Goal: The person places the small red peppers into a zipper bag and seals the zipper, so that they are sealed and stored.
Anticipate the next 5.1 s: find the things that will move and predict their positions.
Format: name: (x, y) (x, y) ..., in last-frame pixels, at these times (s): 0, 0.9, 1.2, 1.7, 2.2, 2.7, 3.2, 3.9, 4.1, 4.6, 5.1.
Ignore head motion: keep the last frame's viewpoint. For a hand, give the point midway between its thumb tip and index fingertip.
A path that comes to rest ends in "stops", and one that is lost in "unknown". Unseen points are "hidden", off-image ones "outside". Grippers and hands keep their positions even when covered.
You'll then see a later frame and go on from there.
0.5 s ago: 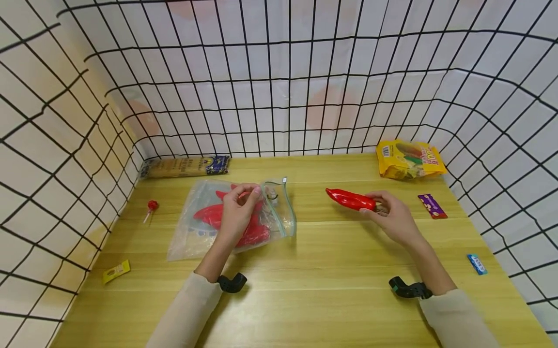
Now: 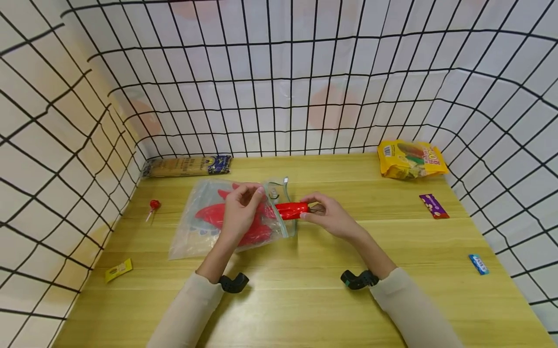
clear zipper bag of red peppers: (234, 217) (234, 218) (234, 218) (234, 218) (237, 218) (271, 208) (288, 202) (287, 201) (287, 202) (288, 194) (284, 189)
left hand: (268, 189) (272, 193) (272, 193) (270, 192) (267, 190) (262, 174) (305, 164) (268, 145) (281, 147) (256, 134) (230, 140)
right hand: (304, 209) (308, 201) (303, 204) (290, 208) (301, 221) (324, 171) (296, 143) (300, 138) (288, 144) (313, 144) (358, 149)

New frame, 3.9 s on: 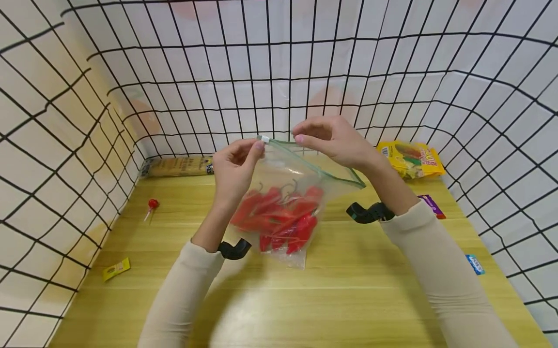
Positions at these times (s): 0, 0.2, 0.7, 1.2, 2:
clear zipper bag of red peppers: (284, 200) (284, 201) (286, 193) (281, 188) (300, 187)
left hand: (266, 145) (279, 146) (254, 134) (229, 139) (252, 205)
right hand: (298, 138) (286, 143) (311, 144) (355, 149) (321, 141)

